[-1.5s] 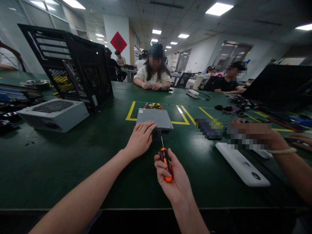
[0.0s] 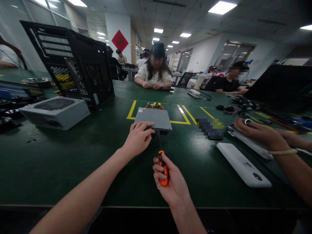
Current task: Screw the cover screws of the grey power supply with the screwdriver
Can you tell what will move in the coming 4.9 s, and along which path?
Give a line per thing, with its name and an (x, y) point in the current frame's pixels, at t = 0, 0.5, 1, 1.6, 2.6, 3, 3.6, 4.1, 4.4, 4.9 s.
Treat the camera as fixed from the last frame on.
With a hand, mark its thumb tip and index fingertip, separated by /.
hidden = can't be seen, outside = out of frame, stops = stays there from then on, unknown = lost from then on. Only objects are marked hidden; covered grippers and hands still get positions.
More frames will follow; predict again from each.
left hand: (150, 134)/(156, 134) (150, 134)/(155, 134) (151, 134)/(156, 133) (155, 132)/(159, 125) stops
right hand: (162, 154)/(161, 156) (162, 153)/(155, 152) (161, 154)/(154, 152) (161, 154)/(158, 154) (162, 153)/(156, 152) stops

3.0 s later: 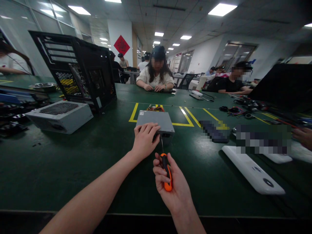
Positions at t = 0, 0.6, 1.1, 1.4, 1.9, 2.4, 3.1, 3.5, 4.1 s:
orange and black screwdriver: (166, 170) (165, 170) (166, 170) (167, 170) (166, 170) (167, 170) (168, 170) (168, 170) (171, 176)
right hand: (166, 156)/(160, 156) (164, 158)/(160, 158) (165, 157)/(158, 156) (165, 157)/(161, 158) (165, 157)/(159, 156) (166, 157)/(160, 157) (166, 157)/(161, 157) (166, 158)/(162, 157) (169, 163)/(165, 164)

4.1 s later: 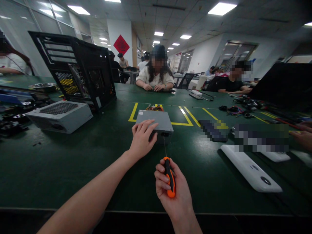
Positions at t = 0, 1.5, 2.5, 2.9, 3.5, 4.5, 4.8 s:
orange and black screwdriver: (169, 174) (171, 180) (167, 182) (169, 182) (176, 176) (175, 170) (171, 168)
left hand: (154, 132)/(157, 125) (158, 146)/(158, 147) (162, 137)/(162, 140) (161, 137)/(164, 139) (160, 139)/(162, 138) (158, 137)/(160, 136) (151, 132)/(155, 129)
right hand: (167, 161)/(164, 162) (171, 165)/(166, 167) (166, 165)/(160, 171) (167, 165)/(162, 170) (174, 161)/(171, 163) (173, 159)/(173, 159) (172, 159)/(167, 156)

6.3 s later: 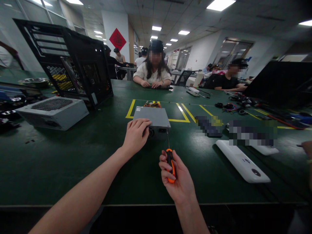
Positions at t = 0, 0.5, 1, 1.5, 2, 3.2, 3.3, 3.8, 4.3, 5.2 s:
left hand: (147, 128)/(153, 124) (149, 130)/(152, 124) (149, 130)/(153, 125) (149, 130)/(153, 124) (149, 130)/(153, 124) (149, 130)/(153, 124) (149, 130)/(153, 124) (148, 130)/(153, 125) (148, 130)/(153, 124) (154, 133)/(159, 126)

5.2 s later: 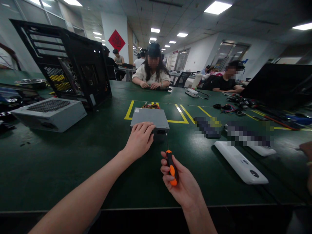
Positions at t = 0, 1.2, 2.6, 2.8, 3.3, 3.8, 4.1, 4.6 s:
left hand: (152, 134)/(157, 127) (156, 145)/(165, 137) (158, 145)/(166, 135) (158, 145)/(166, 135) (158, 145)/(166, 134) (158, 144)/(167, 133) (158, 145)/(167, 134) (154, 142)/(158, 139)

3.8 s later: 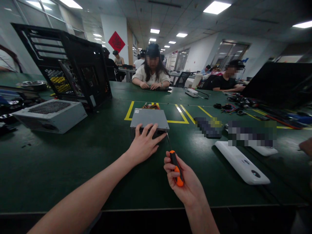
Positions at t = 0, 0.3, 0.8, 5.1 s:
orange and black screwdriver: (176, 167) (176, 167) (170, 170) hidden
left hand: (158, 145)/(167, 134) (158, 145)/(167, 135) (154, 142)/(158, 139) unknown

